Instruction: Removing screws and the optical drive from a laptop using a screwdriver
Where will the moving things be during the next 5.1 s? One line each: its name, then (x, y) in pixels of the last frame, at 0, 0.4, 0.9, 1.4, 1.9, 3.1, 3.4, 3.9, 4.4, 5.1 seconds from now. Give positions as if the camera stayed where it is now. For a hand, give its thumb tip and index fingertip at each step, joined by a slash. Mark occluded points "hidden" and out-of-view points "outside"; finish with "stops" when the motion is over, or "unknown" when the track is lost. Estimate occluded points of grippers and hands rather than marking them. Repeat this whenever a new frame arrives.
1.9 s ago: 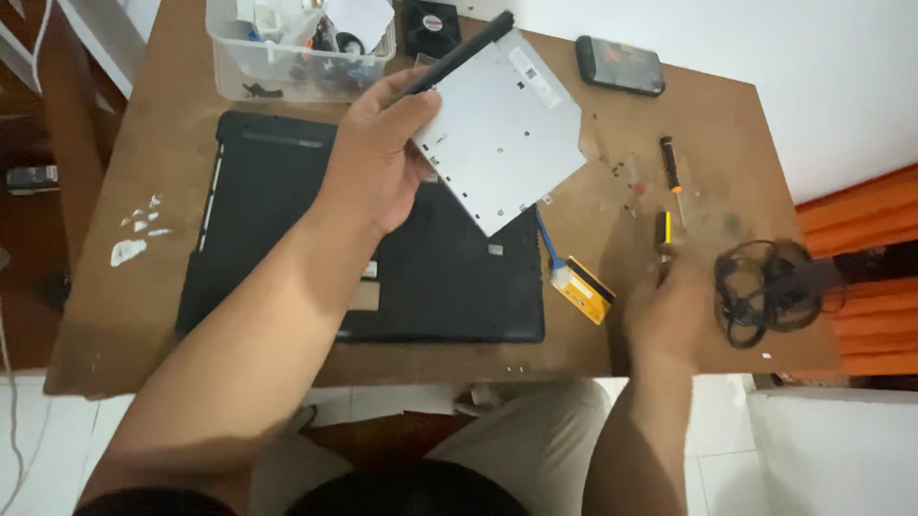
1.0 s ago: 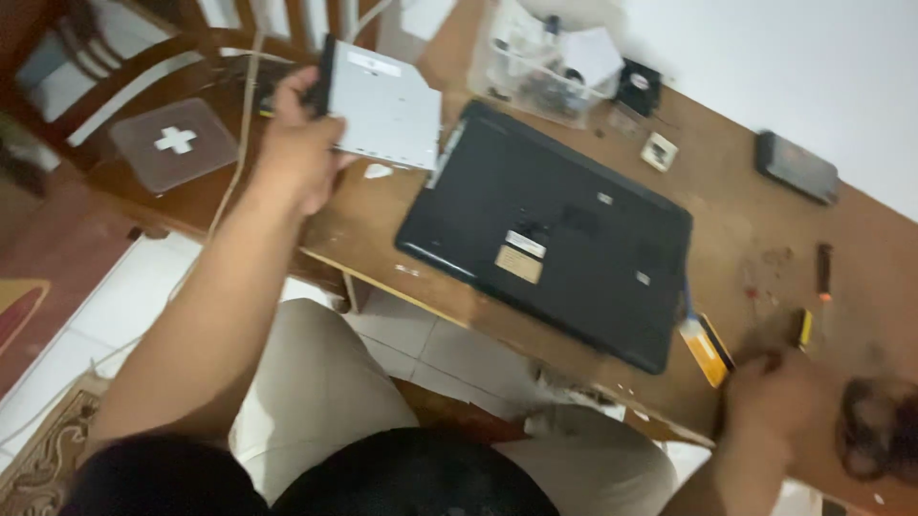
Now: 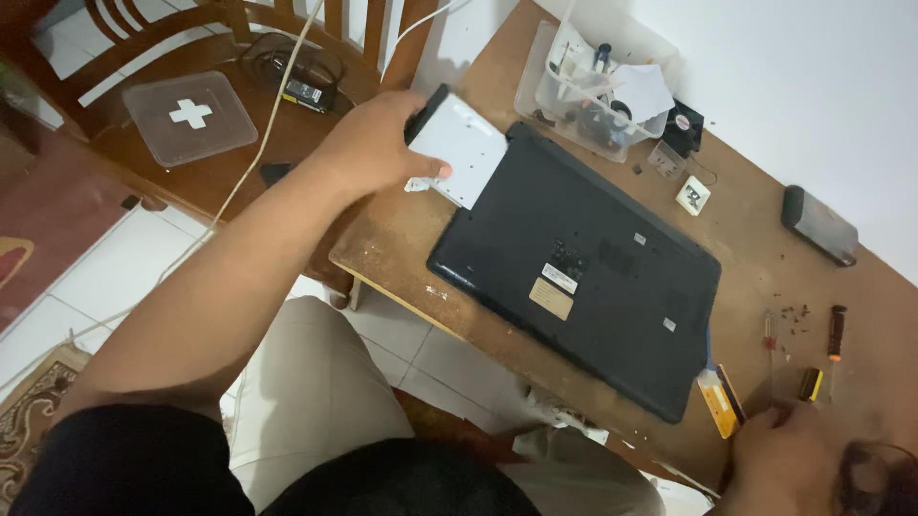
silver optical drive: (458, 146) (473, 153) (487, 159) (516, 157) hidden hidden hidden hidden hidden hidden
yellow and black screwdriver: (812, 386) (812, 386) (812, 386) (812, 386) (812, 386) (812, 386) (812, 386) (815, 395) (916, 375) (899, 374)
left hand: (445, 176)/(435, 115) (472, 179)/(453, 132) (496, 183)/(457, 137) (524, 184)/(502, 153) (539, 201)/(503, 175) (503, 187)/(495, 179) (501, 185)/(499, 160) (494, 183)/(497, 158) (484, 178)/(481, 170) (484, 179)/(486, 159)
right hand: (777, 415)/(778, 420) (768, 347)/(771, 386) (617, 273)/(647, 236) (615, 266)/(642, 232) (619, 267)/(645, 232) (816, 317)/(822, 299) (747, 300)/(755, 301) (814, 396)/(857, 383) outside (909, 366)/outside

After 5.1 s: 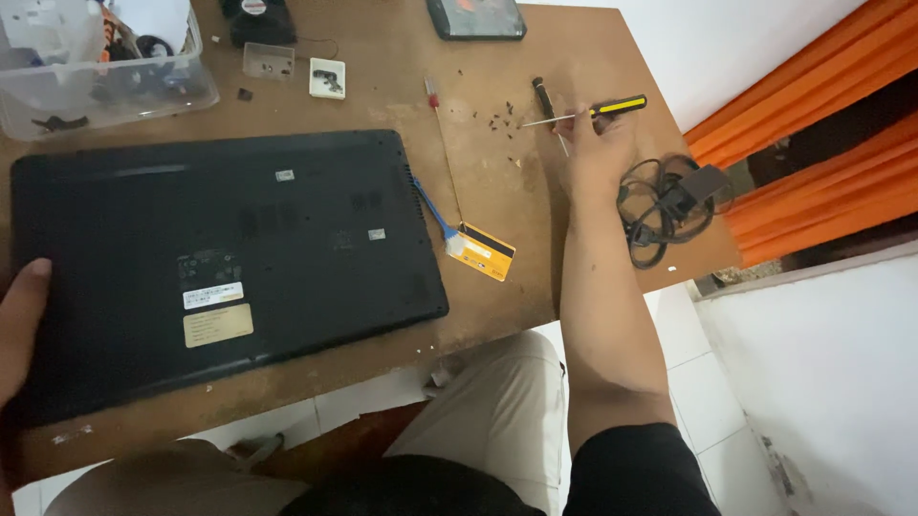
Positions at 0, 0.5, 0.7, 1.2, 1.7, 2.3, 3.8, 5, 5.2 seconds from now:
yellow and black screwdriver: (594, 112) (605, 95) (516, 80) (322, 103) (328, 119) (346, 148) (343, 154) (307, 158) (300, 160)
small black screw: (519, 128) (505, 98) (411, 112) (235, 185) (224, 195) (167, 158) (159, 163) (181, 224) (175, 223)
left hand: (40, 257)/(42, 224) (35, 263)/(16, 246) (49, 264)/(15, 300) (67, 159)/(90, 171) (180, 195)/(188, 176) (152, 156)/(173, 153) (124, 143)/(181, 157) (185, 191)/(171, 149) (185, 189)/(172, 149)
right hand: (585, 105)/(596, 110) (595, 87)/(597, 95) (505, 74)/(506, 80) (285, 105)/(294, 102) (289, 111)/(305, 103) (280, 136)/(312, 120) (272, 141)/(310, 127) (237, 158)/(259, 144) (225, 161)/(248, 147)

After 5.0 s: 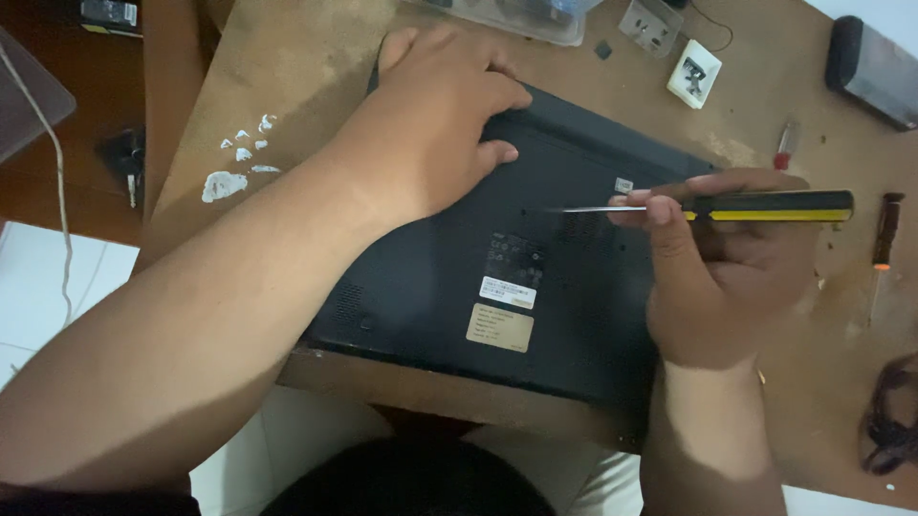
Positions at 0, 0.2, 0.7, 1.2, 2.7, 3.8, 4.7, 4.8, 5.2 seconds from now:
yellow and black screwdriver: (696, 208) (690, 207) (685, 208) (684, 207) (664, 230) (620, 188) (623, 168) (630, 159) (626, 170)
left hand: (514, 151)/(531, 97) (516, 149)/(530, 96) (514, 148)/(530, 96) (516, 150)/(531, 98) (514, 147)/(531, 94) (559, 217)/(517, 219) (553, 207)/(536, 217) (556, 208)/(524, 216) (552, 209)/(521, 223)
right hand: (660, 189)/(698, 185) (649, 187)/(683, 184) (641, 196)/(676, 182) (642, 194)/(678, 182) (616, 209)/(621, 212) (573, 208)/(599, 187) (712, 167)/(676, 117) (672, 146)/(683, 117) (684, 154)/(684, 140)

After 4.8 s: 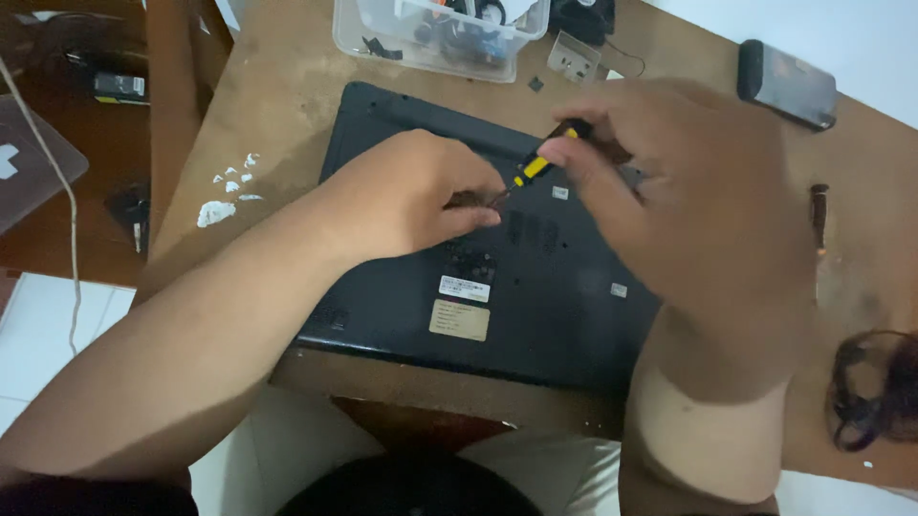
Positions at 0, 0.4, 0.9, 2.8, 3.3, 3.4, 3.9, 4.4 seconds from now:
yellow and black screwdriver: (536, 163) (533, 172) (535, 173) (513, 77) (525, 81) (528, 85) (523, 104) (643, 169)
left hand: (494, 212)/(469, 221) (492, 213)/(467, 227) (491, 218)/(463, 220) (487, 141)/(485, 155) (499, 147)/(485, 160) (499, 145)/(485, 159) (492, 168)/(499, 176) (509, 229)/(533, 207)

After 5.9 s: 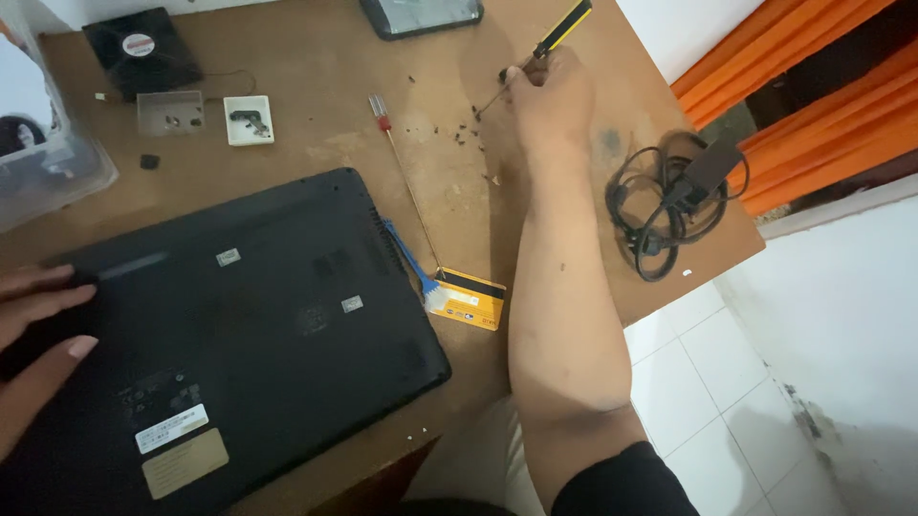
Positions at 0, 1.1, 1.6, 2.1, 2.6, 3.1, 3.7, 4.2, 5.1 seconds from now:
yellow and black screwdriver: (539, 53) (232, 228) (239, 261) (226, 391) (213, 403) (225, 373) (324, 229) (303, 241) (301, 258)
small black screw: (476, 113) (137, 341) (101, 335) (46, 333) (33, 336) (43, 330) (227, 299) (224, 318) hidden
left hand: (82, 332)/(83, 284) (115, 377)/(109, 325) (111, 345)/(103, 327) (54, 315)/(53, 306) (40, 322)/(61, 297) (47, 325)/(63, 301) (73, 328)/(75, 290) (132, 349)/(113, 285) (133, 350)/(115, 285)
right hand: (514, 73)/(525, 69) (186, 268)/(193, 269) (189, 291)/(196, 275) (171, 382)/(157, 384) (156, 395)/(150, 397) (163, 368)/(167, 363) (273, 255)/(295, 252) (253, 269)/(270, 272) (249, 293)/(265, 290)

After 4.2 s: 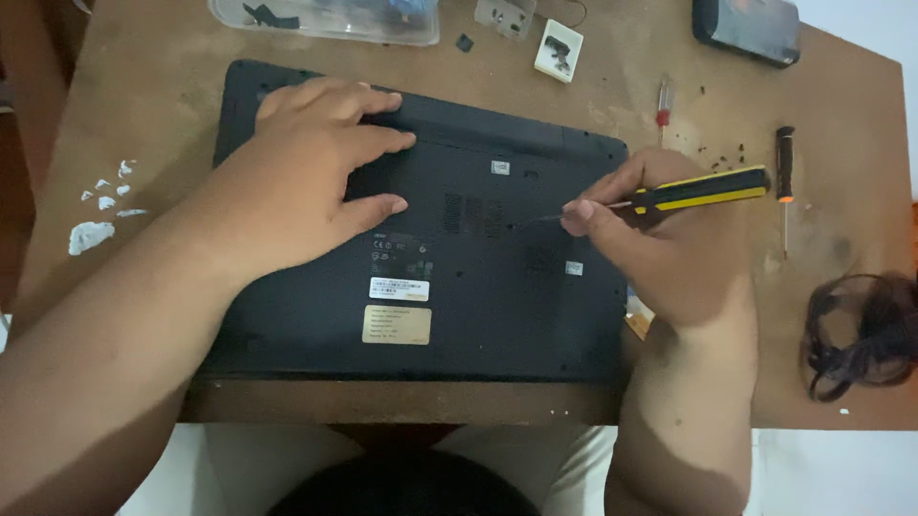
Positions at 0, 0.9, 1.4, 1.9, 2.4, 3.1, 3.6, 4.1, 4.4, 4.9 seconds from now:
yellow and black screwdriver: (648, 201) (634, 215) (630, 221) (633, 219) (624, 224) (573, 177) (576, 167) (607, 191) (589, 190) (612, 190)
left hand: (399, 204)/(410, 140) (398, 205)/(412, 140) (397, 205)/(411, 140) (396, 206)/(410, 141) (394, 207)/(409, 140) (399, 208)/(411, 140) (591, 213)/(556, 199) (581, 216)/(588, 202) (557, 212)/(541, 224) (556, 224)/(534, 228)
right hand: (577, 199)/(583, 209) (556, 217)/(568, 222) (555, 222)/(561, 226) (563, 217)/(566, 223) (556, 222)/(567, 234) (522, 210)/(524, 218) (533, 213)/(538, 204) (624, 196)/(621, 161) (629, 192)/(632, 143) (596, 199)/(636, 158)

